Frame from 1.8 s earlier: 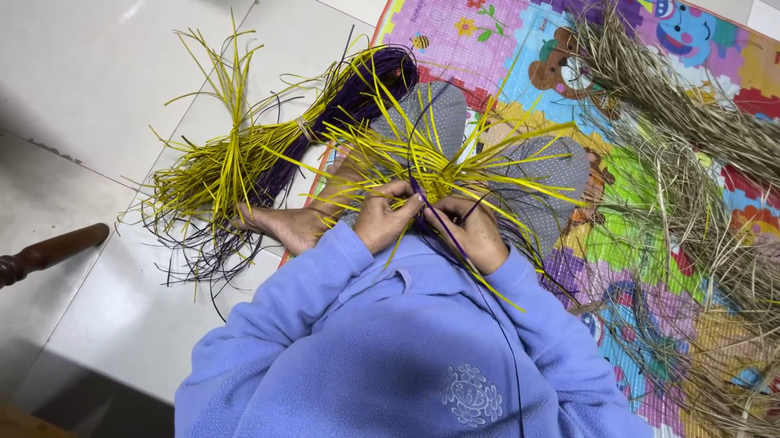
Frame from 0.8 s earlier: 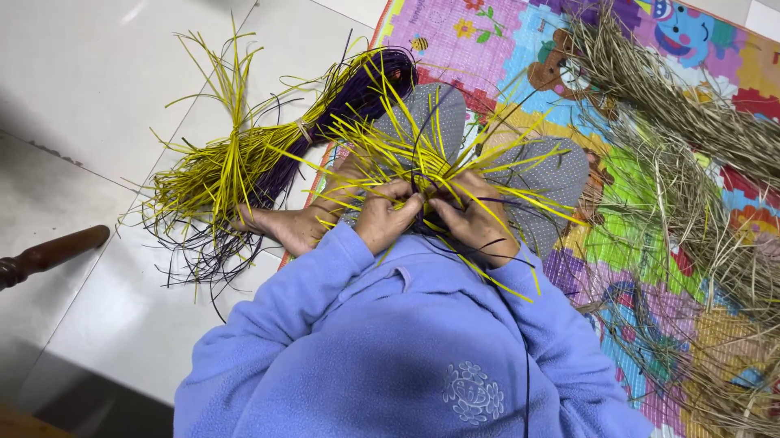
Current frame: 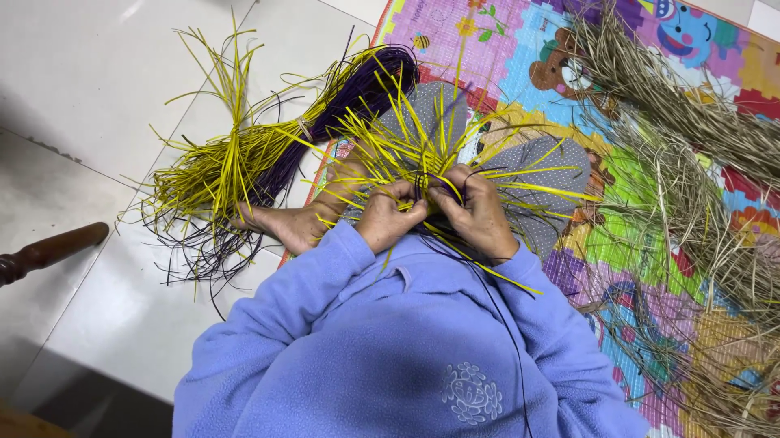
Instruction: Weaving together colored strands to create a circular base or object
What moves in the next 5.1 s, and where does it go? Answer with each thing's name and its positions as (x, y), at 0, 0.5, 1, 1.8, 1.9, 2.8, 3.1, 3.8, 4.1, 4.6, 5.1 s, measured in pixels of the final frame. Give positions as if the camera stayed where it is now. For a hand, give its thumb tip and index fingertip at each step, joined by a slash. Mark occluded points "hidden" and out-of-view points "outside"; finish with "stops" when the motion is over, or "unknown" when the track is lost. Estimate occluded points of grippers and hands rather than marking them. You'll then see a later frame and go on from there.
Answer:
left hand: (424, 206)/(419, 207) (418, 194)/(416, 206) (428, 204)/(423, 206) (427, 204)/(422, 206) (428, 204)/(423, 204) (427, 193)/(424, 200) (426, 198)/(422, 199) (426, 198)/(419, 192) (424, 198)/(419, 188) (425, 196)/(418, 196) (422, 198)/(410, 202)
right hand: (430, 193)/(436, 191) (432, 233)/(440, 230) (442, 204)/(439, 194) (434, 182)/(431, 177) (434, 182)/(433, 177) (438, 205)/(445, 194) (444, 200)/(447, 190) (430, 203)/(428, 190) (435, 198)/(430, 185) (440, 197)/(452, 195) (384, 264)/(374, 262)

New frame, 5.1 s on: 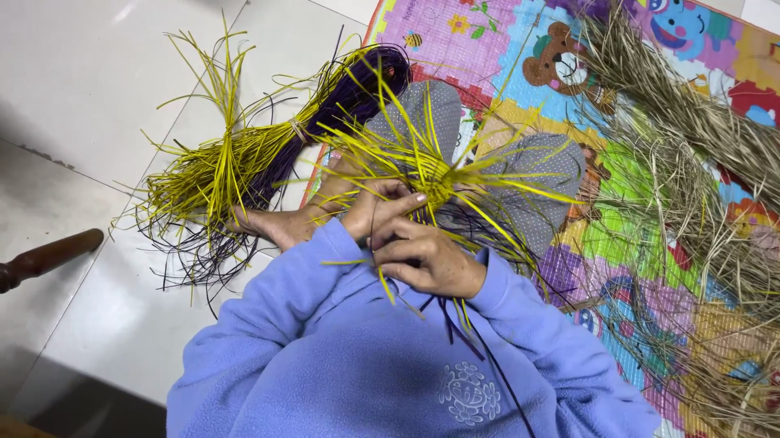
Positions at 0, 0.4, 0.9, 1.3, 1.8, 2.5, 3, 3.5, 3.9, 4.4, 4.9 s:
left hand: (418, 199)/(406, 203) (416, 205)/(411, 206) (409, 201)/(407, 200) (410, 204)/(411, 203) (411, 200)/(413, 197) (414, 199)/(413, 196) (409, 195)/(414, 191) (421, 203)/(417, 200) stops
right hand: (380, 266)/(370, 264) (381, 274)/(373, 274) (429, 210)/(424, 192) (421, 196)/(427, 198) (424, 214)/(424, 211) (424, 188)/(421, 183) (426, 202)/(423, 195) (427, 187)/(421, 184) (431, 187)/(430, 180) stops

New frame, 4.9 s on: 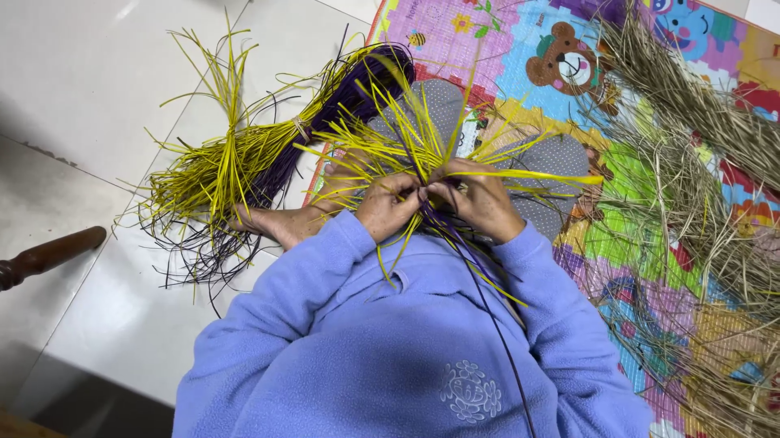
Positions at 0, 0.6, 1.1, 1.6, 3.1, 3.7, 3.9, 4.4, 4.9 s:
left hand: (422, 194)/(422, 195) (430, 192)/(427, 192) (426, 192)/(421, 194) (431, 195)/(428, 192) (429, 189)/(421, 184) (422, 184)/(411, 184) (413, 183)/(404, 193) (211, 133)/(187, 100) (384, 201)/(382, 199)
right hand: (432, 187)/(432, 183) (449, 189)/(441, 190) (430, 171)/(429, 168) (433, 188)/(433, 178) (437, 189)/(432, 171) (476, 173)/(474, 168) (397, 233)/(377, 223) (389, 249)/(368, 226) (385, 252)/(360, 233)

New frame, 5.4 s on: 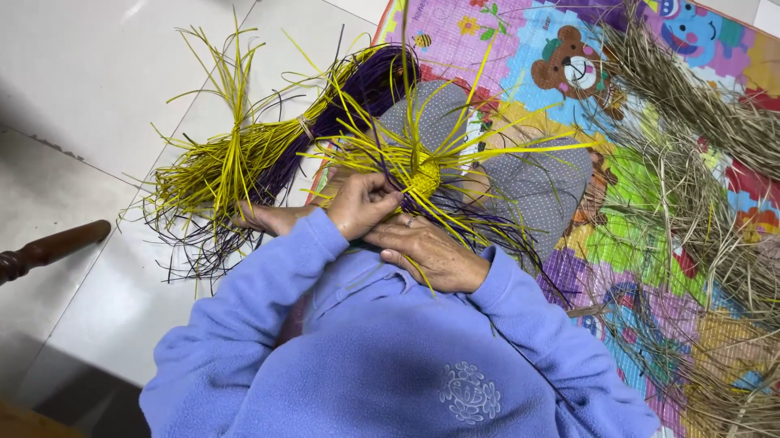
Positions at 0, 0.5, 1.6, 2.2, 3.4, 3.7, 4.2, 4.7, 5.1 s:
left hand: (394, 202)/(395, 200) (399, 192)/(401, 194) (402, 191)/(401, 185) (414, 203)/(410, 201) (417, 188)/(410, 191) (418, 190)/(422, 188) (424, 198)/(418, 195) (424, 195)/(428, 186) (423, 195)/(411, 196)
right hand: (383, 251)/(362, 240) (428, 208)/(435, 186) (418, 188)/(415, 184) (420, 186)/(414, 183) (425, 180)/(424, 175) (429, 186)/(430, 181) (432, 177)/(432, 175) (434, 190)/(434, 183) (430, 203)/(431, 210)

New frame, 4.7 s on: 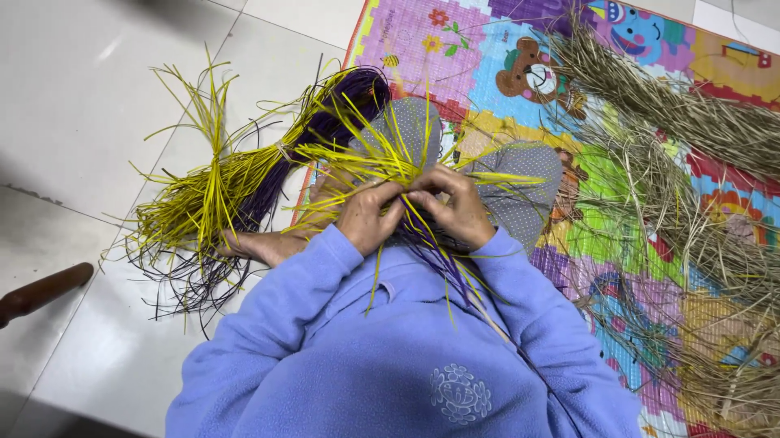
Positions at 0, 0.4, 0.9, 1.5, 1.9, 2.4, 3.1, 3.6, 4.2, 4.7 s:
yellow and purple woven piece with loose strands: (408, 181) (403, 188) (395, 158) (410, 184) (416, 191) (424, 192) (427, 191) (423, 186) (414, 185) (421, 180)
tied bundle of yellow and purple strands: (256, 173) (256, 173) (256, 173) (256, 173) (255, 176) (261, 163) (267, 169) (260, 181) (262, 187) (262, 187)
left hand: (403, 201)/(406, 193) (403, 202)/(391, 204) (391, 174)/(383, 174) (406, 185)/(402, 201) (280, 189)/(260, 167) (219, 189)/(216, 175) (233, 199)/(234, 183) (239, 226)/(236, 219) (390, 197)/(388, 185) (414, 189)/(410, 191)
right hand: (411, 196)/(411, 189) (409, 209)/(411, 215) (535, 247)/(538, 203) (398, 236)/(417, 234) (400, 236)/(422, 242) (406, 236)/(425, 244) (410, 234)/(426, 240) (408, 230)/(428, 238) (426, 225)/(429, 222) (434, 244)/(437, 213)

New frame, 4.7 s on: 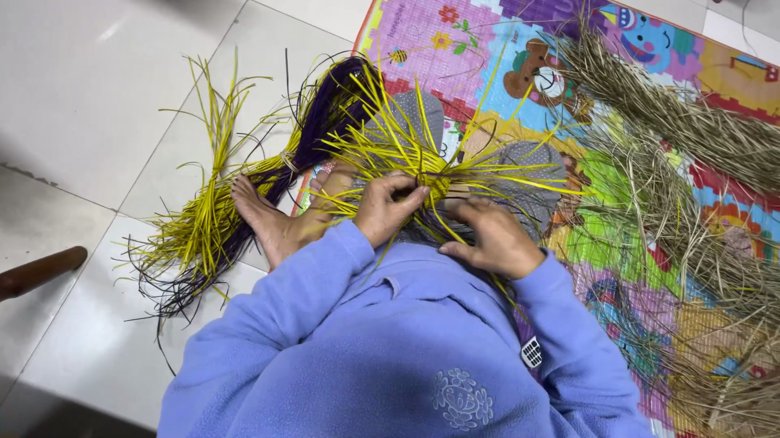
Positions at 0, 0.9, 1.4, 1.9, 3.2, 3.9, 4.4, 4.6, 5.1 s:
yellow and purple woven piece with loose strands: (434, 184) (438, 196) (453, 198) (447, 203) (433, 195) (431, 193) (426, 197) (426, 193) (424, 187)
left hand: (426, 193)/(422, 194) (429, 209)/(430, 202) (431, 207)/(426, 212) (433, 225)/(429, 219) (412, 201)/(409, 201) (417, 208)/(415, 207) (416, 206)/(415, 203) (418, 207)/(419, 203) (410, 198)/(419, 194)
right hand: (443, 250)/(448, 218) (437, 217)/(441, 211) (364, 293)/(375, 292) (351, 282)/(358, 276) (430, 223)/(436, 225) (438, 211)/(437, 217) (443, 212)/(443, 197) (429, 211)/(427, 199) (430, 197)/(426, 196)

